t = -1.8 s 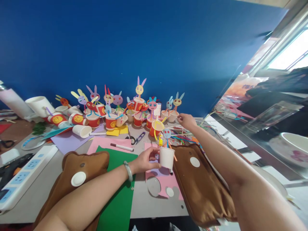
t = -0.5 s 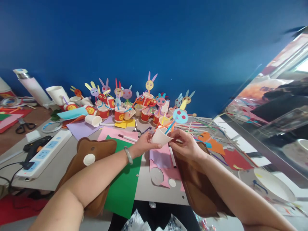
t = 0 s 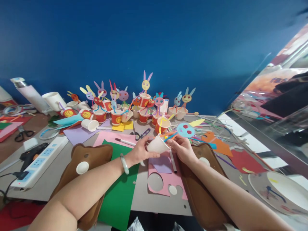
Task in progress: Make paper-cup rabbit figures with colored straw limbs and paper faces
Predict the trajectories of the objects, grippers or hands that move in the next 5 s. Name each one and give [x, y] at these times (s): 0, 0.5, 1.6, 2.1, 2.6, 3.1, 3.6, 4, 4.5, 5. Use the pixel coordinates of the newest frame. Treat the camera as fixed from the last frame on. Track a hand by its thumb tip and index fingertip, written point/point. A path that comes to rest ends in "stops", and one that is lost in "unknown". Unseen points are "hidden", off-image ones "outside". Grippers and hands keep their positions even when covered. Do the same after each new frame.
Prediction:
white paper cup: [158, 146] [163, 151] [164, 158] [159, 162] [157, 163] [154, 161] [168, 181] [175, 183] [165, 165] [158, 145]
blue paper rabbit face: [186, 130] [182, 129] [187, 135] [185, 154] [184, 144] [202, 131] [196, 131] [195, 133] [204, 134] [222, 127]
bundle of blue and orange straws: [171, 137] [172, 137] [175, 142] [172, 154] [170, 152] [177, 144] [179, 150] [173, 147] [177, 144] [196, 149]
yellow paper rabbit ear: [196, 123] [187, 119] [193, 125] [193, 154] [191, 137] [212, 121] [203, 120] [202, 123] [215, 125] [229, 113]
left hand: [161, 156]/[157, 141] [159, 148]/[155, 147] [159, 145]/[157, 150] [163, 158]/[155, 151] [165, 165]/[163, 152] [162, 161]/[157, 153] [158, 146]/[155, 143] [168, 196]/[175, 173] [161, 173]/[167, 158] [154, 157]/[159, 142]
right hand: [168, 139]/[166, 141] [168, 138]/[163, 140] [169, 140]/[168, 148] [165, 149]/[165, 156] [166, 144]/[164, 152] [179, 133]/[180, 143] [180, 137]/[179, 141] [176, 134]/[175, 138] [184, 130]/[180, 136] [198, 127]/[198, 137]

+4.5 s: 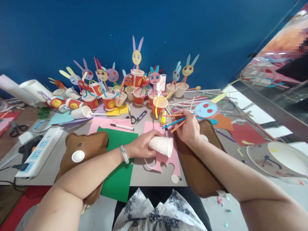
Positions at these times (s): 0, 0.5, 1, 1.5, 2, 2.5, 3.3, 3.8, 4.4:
white paper cup: [161, 146] [153, 127] [150, 125] [148, 123] [148, 122] [148, 124] [152, 128] [151, 125] [149, 128]
blue paper rabbit face: [205, 109] [228, 98] [176, 119] [179, 112] [177, 111] [178, 110] [160, 132] [164, 123] [161, 130]
bundle of blue and orange straws: [175, 123] [194, 127] [177, 135] [177, 133] [176, 133] [175, 133] [167, 133] hidden hidden
yellow paper rabbit ear: [219, 98] [240, 77] hidden hidden hidden hidden [148, 127] [154, 116] [150, 125]
left hand: [157, 153]/[164, 139] [149, 139]/[155, 123] [148, 132]/[157, 125] [144, 127]/[153, 123] [149, 126]/[152, 122] [152, 132]/[147, 124] [159, 138]/[153, 125] [157, 135]/[153, 133] [154, 136]/[151, 136]
right hand: [182, 108]/[178, 115] [197, 102]/[197, 114] [160, 133]/[163, 123] [166, 120]/[168, 125] [164, 121]/[168, 124] [165, 120]/[172, 124] [160, 133]/[164, 137] [157, 130]/[161, 132] [157, 134]/[160, 136]

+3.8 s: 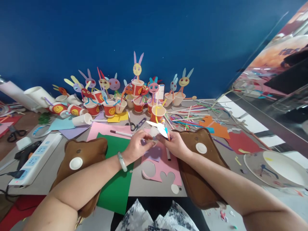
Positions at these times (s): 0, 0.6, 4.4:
white paper cup: [150, 133] [149, 136] [100, 122]
blue paper rabbit face: [163, 130] [160, 138] [209, 107]
yellow paper rabbit ear: [153, 124] [150, 132] hidden
left hand: [156, 142]/[152, 140] [153, 143]/[150, 144] [149, 148]/[149, 150]
right hand: [156, 137]/[160, 140] [156, 141]/[159, 144] [209, 113]/[210, 113]

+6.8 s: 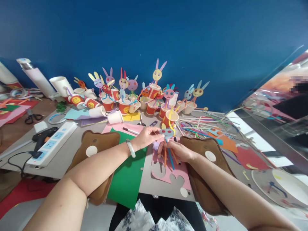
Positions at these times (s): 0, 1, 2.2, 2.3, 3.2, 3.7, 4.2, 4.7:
blue paper rabbit face: [167, 133] [162, 132] [162, 135] [162, 135] [161, 131] [161, 130] [162, 130] [169, 137]
bundle of blue and orange straws: [168, 156] [171, 154] [170, 155] [170, 154] [168, 151] [165, 151] [164, 151] [163, 156]
yellow paper rabbit ear: [163, 126] [158, 125] [158, 132] [158, 132] [155, 123] [157, 122] [161, 122] [166, 132]
left hand: [168, 136]/[165, 137] [161, 129]/[159, 136] [161, 133]/[159, 135] [162, 133]/[159, 135] [161, 131]/[158, 133] [166, 138]/[165, 134] [165, 138]/[165, 135] [168, 146]/[169, 141]
right hand: [162, 145]/[160, 152] [163, 138]/[164, 145] [162, 137]/[164, 144] [162, 137]/[164, 144] [162, 138]/[163, 144] [163, 140]/[162, 144] [162, 142]/[164, 145] [167, 140]/[166, 137]

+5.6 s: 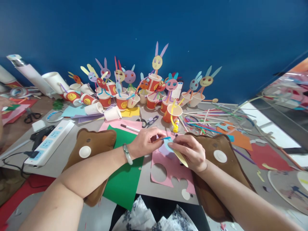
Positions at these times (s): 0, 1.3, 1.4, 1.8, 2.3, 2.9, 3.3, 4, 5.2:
blue paper rabbit face: [169, 145] [172, 146] [172, 146] [172, 149] [172, 134] [167, 137] [165, 134] [164, 135] [158, 145]
bundle of blue and orange straws: [161, 139] [164, 139] [164, 139] [159, 129] [148, 142] [148, 153] [148, 152] [147, 155] [146, 150]
yellow paper rabbit ear: [181, 158] [188, 159] [188, 159] [188, 163] [190, 137] [177, 131] [172, 124] [168, 124] [157, 132]
left hand: [165, 140]/[166, 138] [169, 141]/[166, 141] [169, 141]/[166, 141] [163, 132]/[160, 132] [162, 130]/[157, 132] [167, 136]/[161, 141] [166, 134]/[159, 138] [166, 140]/[164, 141] [162, 133]/[152, 138]
right hand: [174, 145]/[167, 144] [176, 146]/[169, 144] [176, 146]/[169, 144] [176, 149]/[169, 147] [173, 133]/[172, 137] [166, 137]/[167, 129] [170, 133]/[168, 136] [167, 135]/[168, 132] [160, 142]/[162, 146]

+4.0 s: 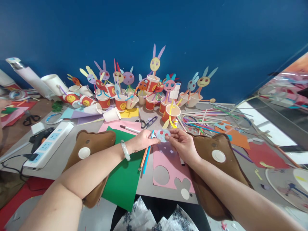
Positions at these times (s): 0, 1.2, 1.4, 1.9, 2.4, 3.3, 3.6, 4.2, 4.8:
blue paper rabbit face: [162, 135] [157, 145] [157, 145] [158, 146] [158, 146] [158, 145] [157, 144] [157, 146] [154, 147]
bundle of blue and orange straws: [146, 155] [145, 150] [145, 150] [145, 151] [145, 150] [143, 147] [142, 149] [139, 142] [138, 150]
yellow paper rabbit ear: [166, 124] [155, 132] [155, 132] [156, 132] [156, 133] [154, 132] [152, 131] [150, 130] [154, 140]
left hand: [164, 140]/[162, 141] [161, 134]/[150, 139] [160, 133]/[149, 138] [160, 134]/[151, 138] [161, 137]/[151, 139] [157, 135]/[150, 138] [156, 134]/[151, 138] [151, 128]/[149, 133] [156, 142]/[155, 146]
right hand: [166, 136]/[167, 132] [159, 142]/[161, 146] [159, 142]/[161, 146] [159, 142]/[161, 146] [160, 143]/[160, 146] [159, 141]/[161, 145] [159, 141]/[161, 145] [161, 143]/[159, 145] [157, 144]/[153, 137]

